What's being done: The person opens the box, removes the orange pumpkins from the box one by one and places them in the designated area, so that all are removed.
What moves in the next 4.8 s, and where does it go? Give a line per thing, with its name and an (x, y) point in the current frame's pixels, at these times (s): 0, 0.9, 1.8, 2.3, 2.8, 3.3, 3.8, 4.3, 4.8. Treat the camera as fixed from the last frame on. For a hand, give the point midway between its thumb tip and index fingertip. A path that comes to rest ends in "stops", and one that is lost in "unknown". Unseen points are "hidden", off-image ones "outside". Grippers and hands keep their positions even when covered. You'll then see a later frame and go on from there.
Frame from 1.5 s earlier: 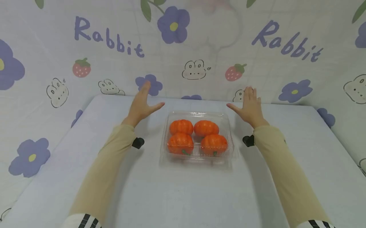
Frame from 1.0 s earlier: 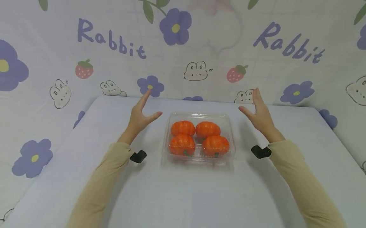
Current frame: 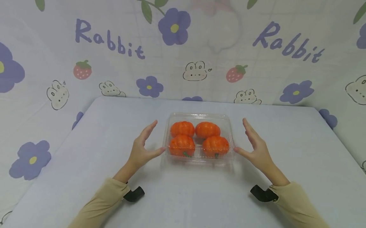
left hand: (166, 133) (174, 141) (176, 143) (175, 144) (175, 144) (172, 145) (171, 143) (170, 142) (174, 146)
right hand: (237, 133) (227, 143) (226, 144) (226, 145) (227, 145) (228, 145) (229, 145) (230, 144) (234, 131)

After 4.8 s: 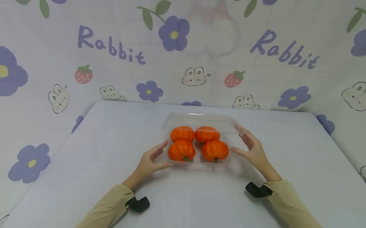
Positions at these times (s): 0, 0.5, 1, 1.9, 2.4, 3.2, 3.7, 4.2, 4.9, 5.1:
clear plastic clamshell box: (200, 140) (200, 134) (199, 132) (199, 134) (199, 137) stops
right hand: (232, 135) (232, 115) (227, 106) (224, 115) (224, 120) (226, 120) (223, 128) (220, 146) (212, 151) (213, 151)

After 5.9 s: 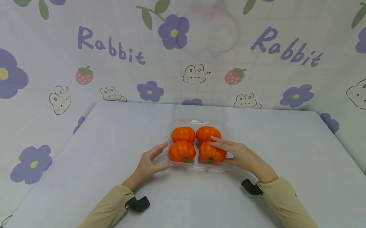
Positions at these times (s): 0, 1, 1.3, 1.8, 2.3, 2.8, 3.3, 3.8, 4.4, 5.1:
small orange pumpkin: (213, 152) (213, 150) (214, 148) (223, 141) (228, 135) (233, 133) (237, 131) (246, 129) (254, 130) (253, 136)
right hand: (216, 150) (219, 146) (222, 145) (228, 138) (232, 132) (236, 129) (240, 128) (248, 126) (256, 126) (254, 130)

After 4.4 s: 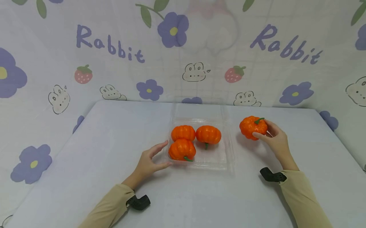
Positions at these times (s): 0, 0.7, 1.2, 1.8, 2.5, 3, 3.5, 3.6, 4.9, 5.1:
small orange pumpkin: (253, 128) (253, 134) stops

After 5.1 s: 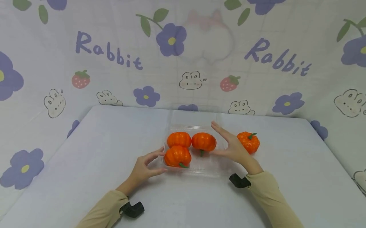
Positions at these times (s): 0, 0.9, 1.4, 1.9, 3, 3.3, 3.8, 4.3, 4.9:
small orange pumpkin: (204, 142) (204, 142) (204, 141) (203, 139) (208, 132) (209, 132) (211, 134) (212, 141) (214, 141)
right hand: (211, 136) (205, 141) (207, 140) (207, 138) (214, 130) (215, 130) (216, 130) (216, 137) (217, 135)

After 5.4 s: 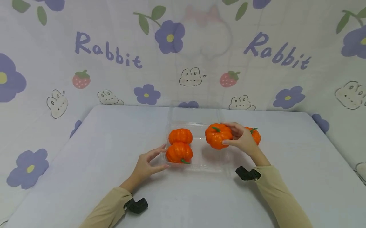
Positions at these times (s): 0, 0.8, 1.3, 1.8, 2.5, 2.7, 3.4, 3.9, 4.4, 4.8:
small orange pumpkin: (218, 136) (235, 135) (251, 131) (261, 130) (274, 131) (275, 132) (275, 137) (275, 141) stops
right hand: (222, 130) (237, 130) (252, 127) (262, 127) (274, 129) (275, 130) (274, 132) stops

